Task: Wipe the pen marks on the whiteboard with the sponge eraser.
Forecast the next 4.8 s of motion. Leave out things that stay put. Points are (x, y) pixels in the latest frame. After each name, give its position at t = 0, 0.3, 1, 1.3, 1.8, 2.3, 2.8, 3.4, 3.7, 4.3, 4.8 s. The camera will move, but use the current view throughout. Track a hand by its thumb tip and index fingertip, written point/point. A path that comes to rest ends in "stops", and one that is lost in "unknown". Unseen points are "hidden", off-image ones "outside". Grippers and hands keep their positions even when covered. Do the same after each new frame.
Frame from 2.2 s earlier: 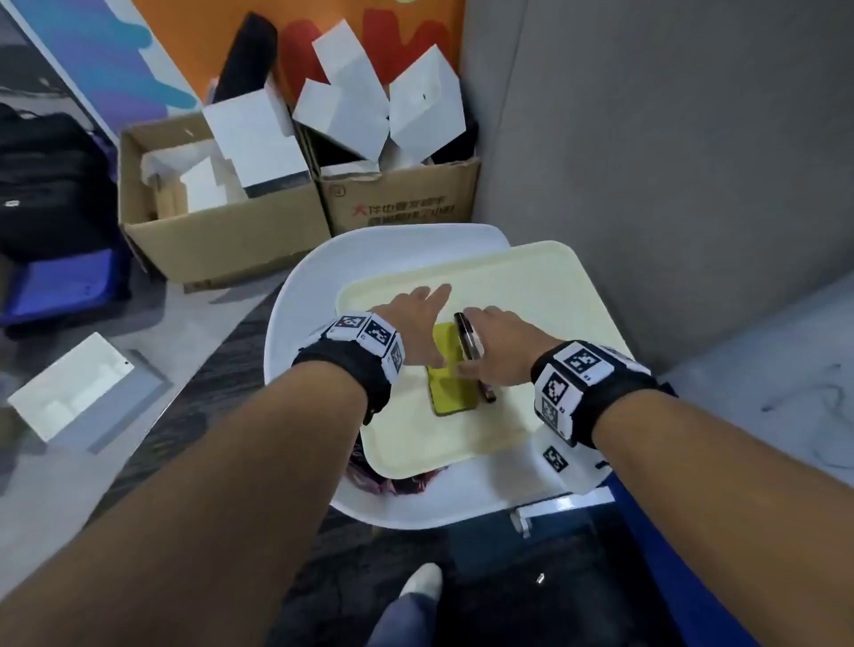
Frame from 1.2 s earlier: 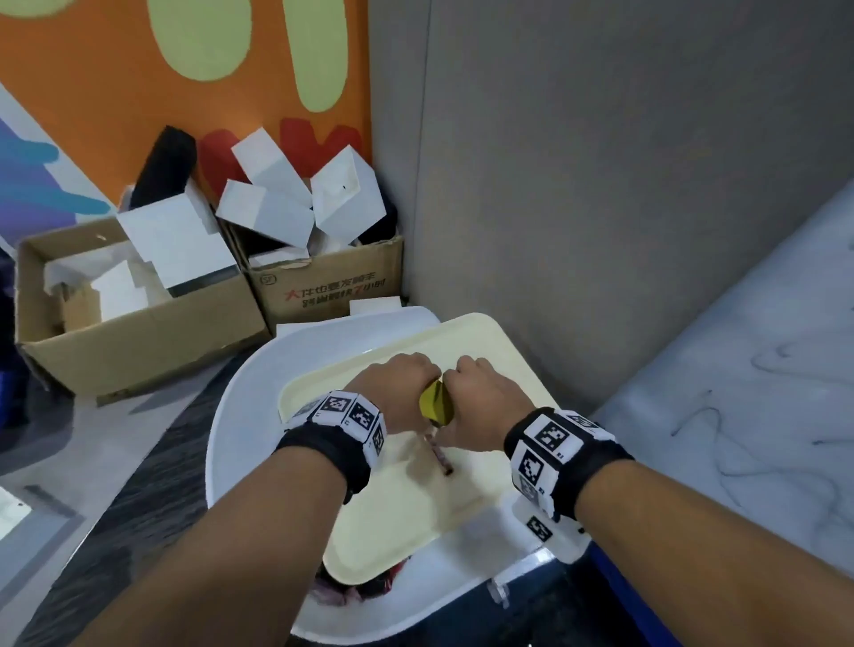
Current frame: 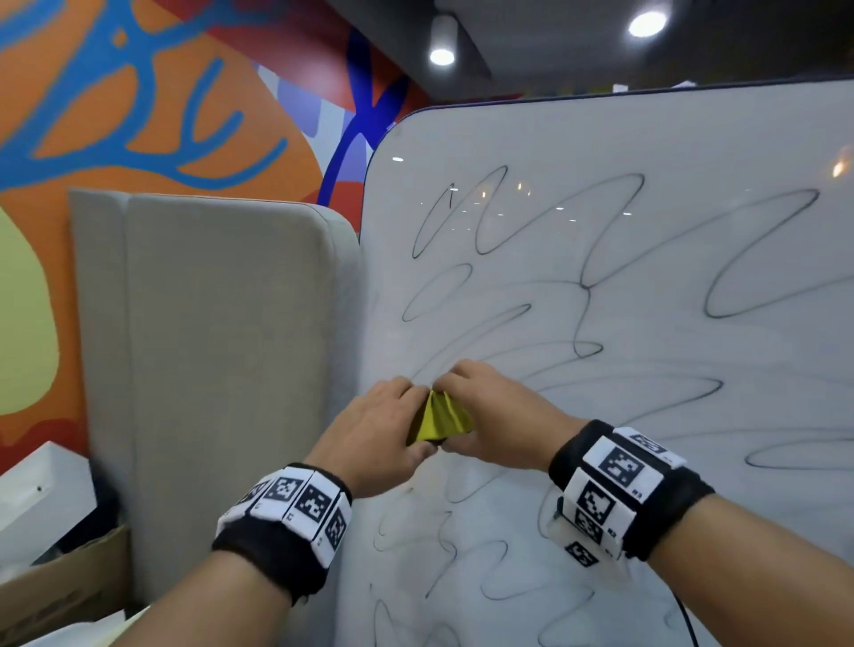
yellow-green sponge eraser: (439, 418) (453, 397) (435, 247) (418, 208) (437, 209) (416, 206) (420, 186) (497, 175) (477, 207) (430, 245) (487, 239)
left hand: (442, 438)/(435, 401) (454, 420)/(450, 371) (441, 272)/(416, 219) (442, 223)/(399, 182) (453, 232)/(424, 180) (440, 223)/(402, 181) (441, 202)/(405, 160) (501, 212)/(490, 156) (482, 245)/(472, 188) (448, 266)/(422, 227) (502, 278)/(479, 224)
right hand: (440, 442)/(437, 397) (457, 422)/(449, 375) (493, 278)/(482, 210) (530, 219)/(531, 140) (541, 176)/(580, 93) (520, 192)/(570, 93) (521, 192)/(571, 103) (558, 164)/(569, 97) (559, 165)/(580, 117) (540, 164)/(578, 105) (529, 167)/(575, 105)

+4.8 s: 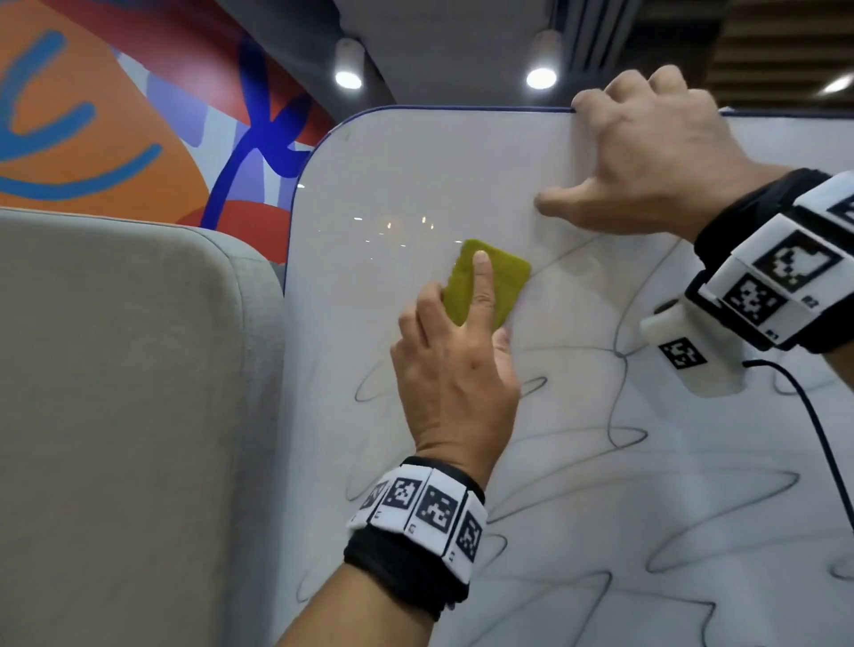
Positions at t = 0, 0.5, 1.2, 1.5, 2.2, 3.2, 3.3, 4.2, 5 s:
yellow-green sponge eraser: (483, 287) (567, 272) (388, 273) (632, 250) (600, 225) (651, 253) (658, 256) (755, 259) (629, 261)
left hand: (501, 338)/(469, 266) (566, 330)/(553, 246) (425, 281)/(362, 245) (641, 311)/(616, 227) (625, 265)/(584, 193) (657, 308)/(637, 227) (660, 309)/(644, 229) (765, 306)/(735, 228) (635, 310)/(624, 236)
right hand: (539, 193)/(590, 120) (580, 201)/(604, 128) (657, 165)/(653, 101) (657, 167)/(652, 105) (771, 143)/(716, 130) (723, 173)/(723, 102) (723, 174)/(723, 103) (852, 263)/(849, 127) (751, 310)/(751, 170)

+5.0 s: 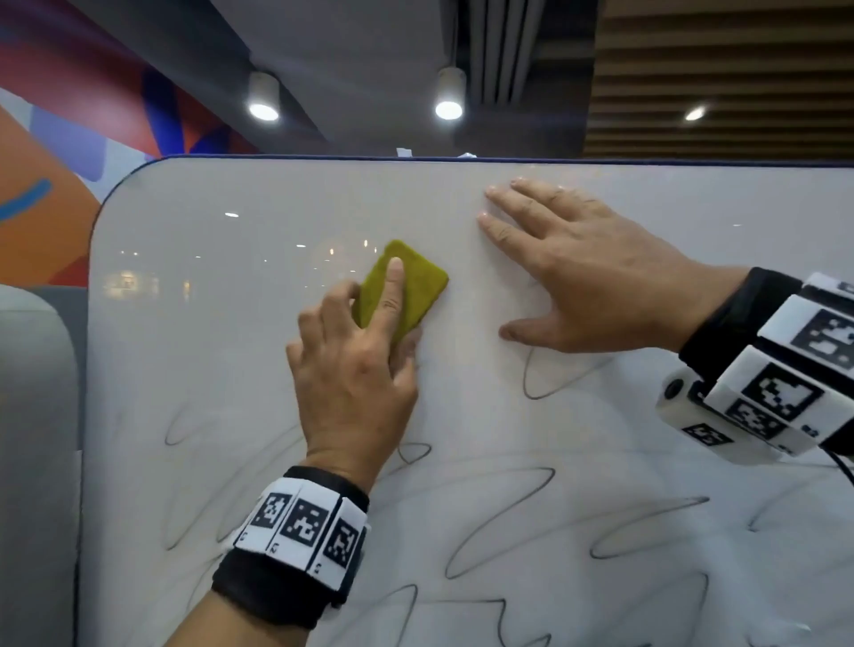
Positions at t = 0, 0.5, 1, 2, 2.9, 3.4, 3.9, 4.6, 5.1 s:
yellow-green sponge eraser: (399, 291) (409, 335) (382, 368) (280, 391) (247, 428) (192, 443) (161, 501) (208, 475) (338, 459)
left hand: (411, 335)/(390, 268) (407, 379)/(400, 310) (372, 406)/(369, 342) (283, 429)/(265, 367) (249, 469)/(234, 408) (220, 473)/(170, 421) (199, 507)/(136, 476) (242, 486)/(188, 446) (364, 489)/(323, 438)
right hand: (501, 328)/(486, 206) (482, 335)/(465, 208) (477, 338)/(457, 212) (383, 361)/(350, 247) (334, 404)/(286, 305) (325, 434)/(267, 343) (325, 421)/(275, 338) (356, 436)/(291, 350) (391, 383)/(324, 323)

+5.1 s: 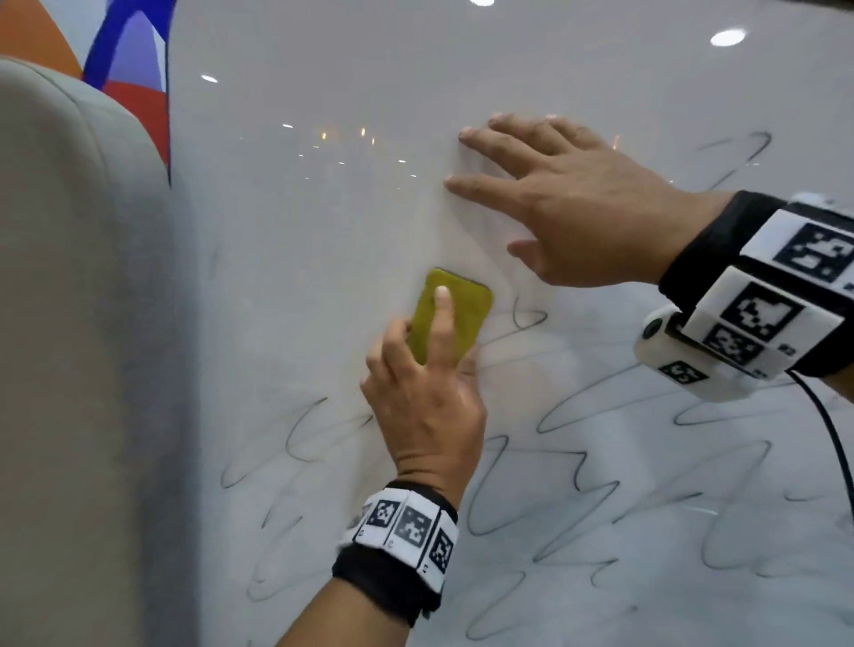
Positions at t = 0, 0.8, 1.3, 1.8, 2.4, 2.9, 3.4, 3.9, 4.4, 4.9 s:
yellow-green sponge eraser: (450, 317) (547, 319) (423, 328) (272, 376) (335, 409) (299, 411) (270, 441) (288, 436) (290, 446) (362, 428)
left hand: (472, 348)/(438, 295) (538, 361)/(544, 295) (432, 365)/(413, 306) (305, 382)/(248, 349) (351, 434)/(321, 387) (320, 433)/(284, 394) (303, 451)/(254, 421) (312, 451)/(270, 417) (314, 466)/(273, 430) (385, 449)/(347, 410)
right hand: (516, 246)/(455, 171) (587, 269)/(531, 192) (530, 288)/(481, 225) (465, 311)/(419, 251) (414, 348)/(367, 300) (392, 390)/(343, 330) (371, 409)/(331, 345) (374, 402)/(325, 344) (362, 411)/(327, 352) (403, 364)/(359, 336)

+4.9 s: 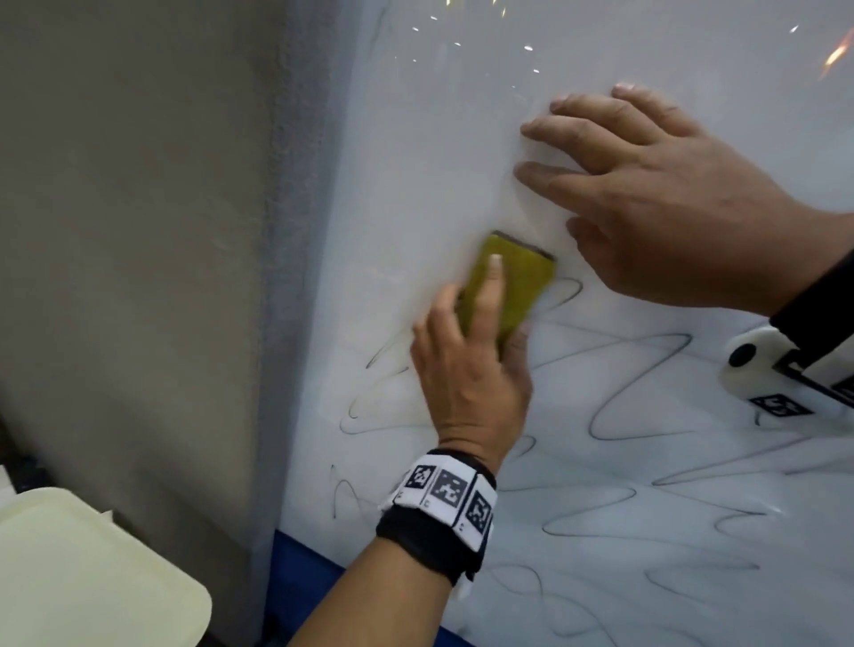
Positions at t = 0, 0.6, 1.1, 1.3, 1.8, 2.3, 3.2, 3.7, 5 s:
yellow-green sponge eraser: (504, 285) (558, 289) (624, 351) (556, 280) (653, 273) (732, 331) outside outside outside
left hand: (525, 316)/(492, 261) (552, 332)/(550, 265) (610, 388)/(627, 327) (574, 313)/(551, 248) (626, 322)/(659, 247) (683, 352)/(789, 306) (786, 318)/outside outside outside
right hand: (588, 210)/(535, 165) (683, 211)/(618, 167) (724, 229)/(653, 182) (749, 220)/(674, 177) (845, 215)/(761, 156) outside outside outside outside

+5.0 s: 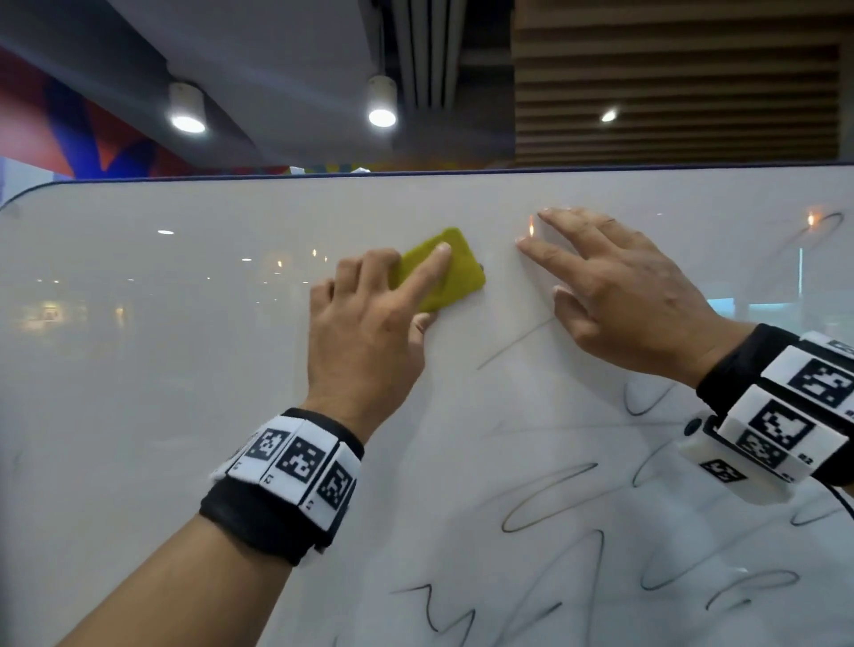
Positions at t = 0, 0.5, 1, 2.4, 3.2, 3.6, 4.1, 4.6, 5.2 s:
yellow-green sponge eraser: (432, 273) (469, 273) (507, 357) (513, 495) (477, 444) (447, 432) (388, 525) outside (269, 596)
left hand: (419, 317)/(431, 247) (458, 319)/(467, 249) (486, 383)/(517, 330) (482, 500)/(537, 468) (477, 472)/(454, 420) (368, 495)/(319, 400) (260, 514)/(253, 451) (143, 612)/(173, 544) outside/(149, 590)
right hand: (565, 296)/(532, 239) (607, 284)/(582, 223) (624, 261)/(592, 222) (590, 327)/(562, 278) (505, 468)/(486, 425) (502, 468)/(445, 425) (412, 563)/(390, 523) outside (289, 640)/(264, 605)

